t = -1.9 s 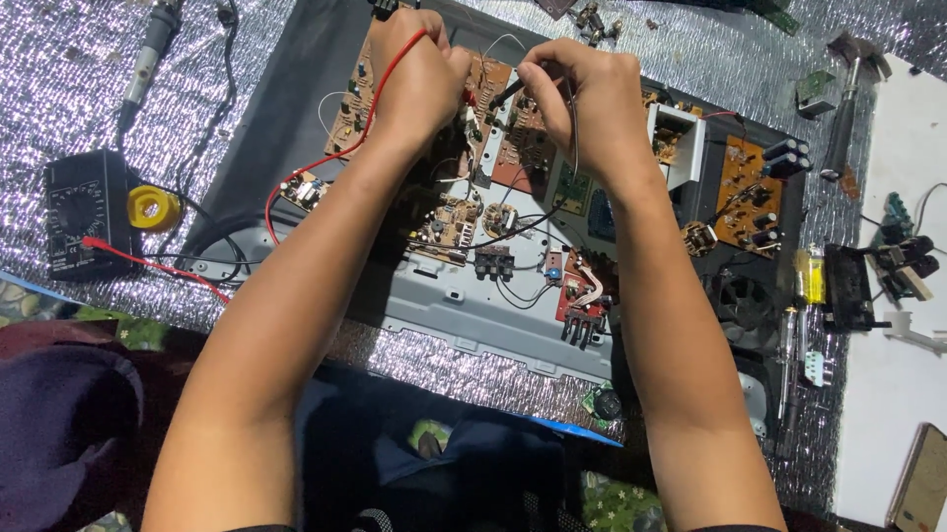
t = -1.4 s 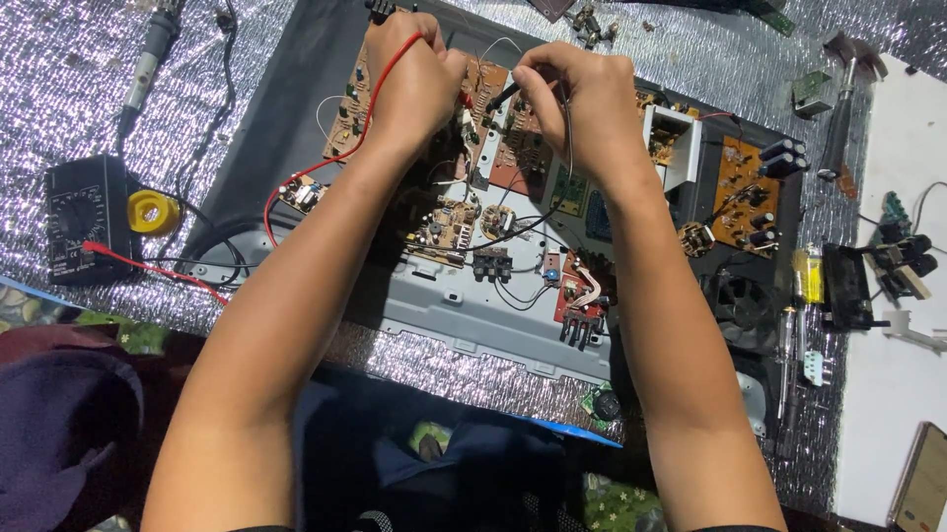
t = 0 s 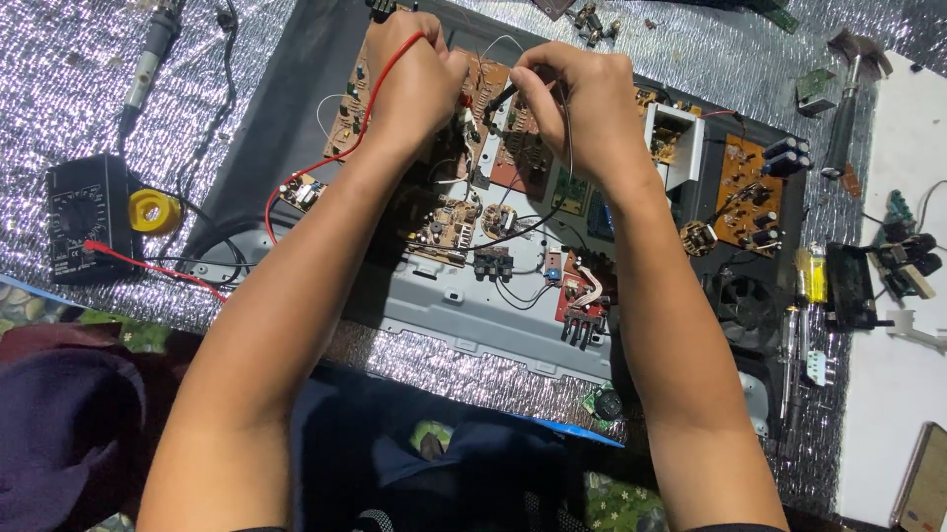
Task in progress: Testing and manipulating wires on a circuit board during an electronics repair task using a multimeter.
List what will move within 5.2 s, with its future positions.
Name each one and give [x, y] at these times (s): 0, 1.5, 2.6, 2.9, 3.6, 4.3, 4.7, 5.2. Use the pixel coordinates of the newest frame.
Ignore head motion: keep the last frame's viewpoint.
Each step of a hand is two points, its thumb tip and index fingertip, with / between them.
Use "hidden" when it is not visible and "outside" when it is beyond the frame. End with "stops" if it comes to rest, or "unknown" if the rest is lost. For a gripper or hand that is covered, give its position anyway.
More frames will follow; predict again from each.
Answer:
red multimeter probe: [442, 64] [451, 64] [443, 55] [448, 51] [444, 55] [404, 73] [406, 73] [415, 63]
black multimeter probe: [505, 93] [504, 94] [507, 95] [505, 95] [505, 96] [484, 83] [456, 86] [451, 87]
left hand: [441, 62]/[425, 70] [449, 58]/[438, 70] [444, 58]/[431, 67] [444, 57]/[430, 60] [443, 56]/[429, 66] [400, 64]/[391, 77] [404, 64]/[382, 76] [422, 64]/[393, 70]
right hand: [514, 68]/[516, 79] [512, 70]/[512, 79] [513, 72]/[513, 79] [513, 71]/[512, 80] [513, 73]/[515, 81] [497, 59]/[494, 67] [456, 66]/[457, 79] [452, 58]/[458, 75]

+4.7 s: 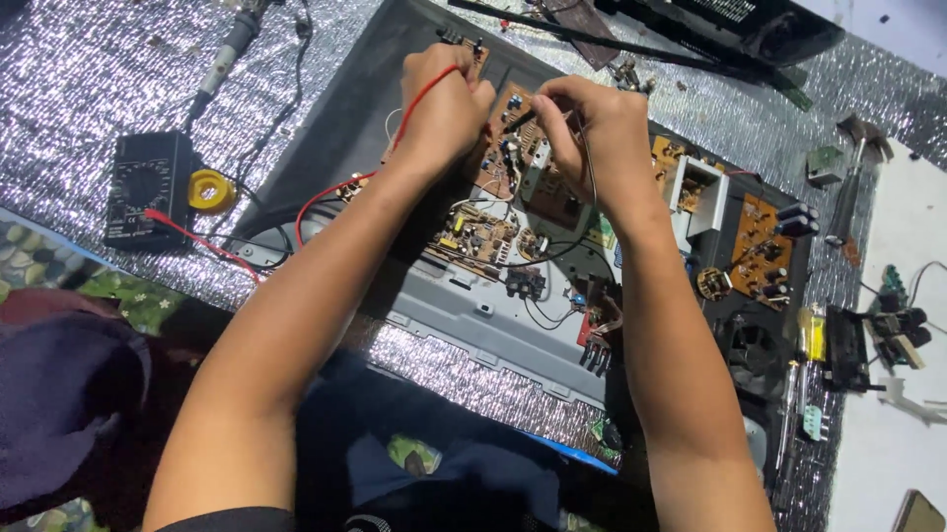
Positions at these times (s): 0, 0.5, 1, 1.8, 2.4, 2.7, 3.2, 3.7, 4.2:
red multimeter probe: [472, 98] [481, 90] [479, 90] [480, 79] [495, 65] [493, 69] stops
black multimeter probe: [528, 115] [520, 115] [527, 114] [538, 100] stops
left hand: [470, 90]/[452, 97] [486, 92]/[462, 94] [474, 91]/[458, 91] [478, 75]/[475, 93] [491, 57]/[485, 79] [490, 61]/[484, 82] stops
right hand: [533, 98]/[529, 109] [528, 90]/[527, 106] [538, 91]/[535, 100] [552, 78]/[544, 85] stops

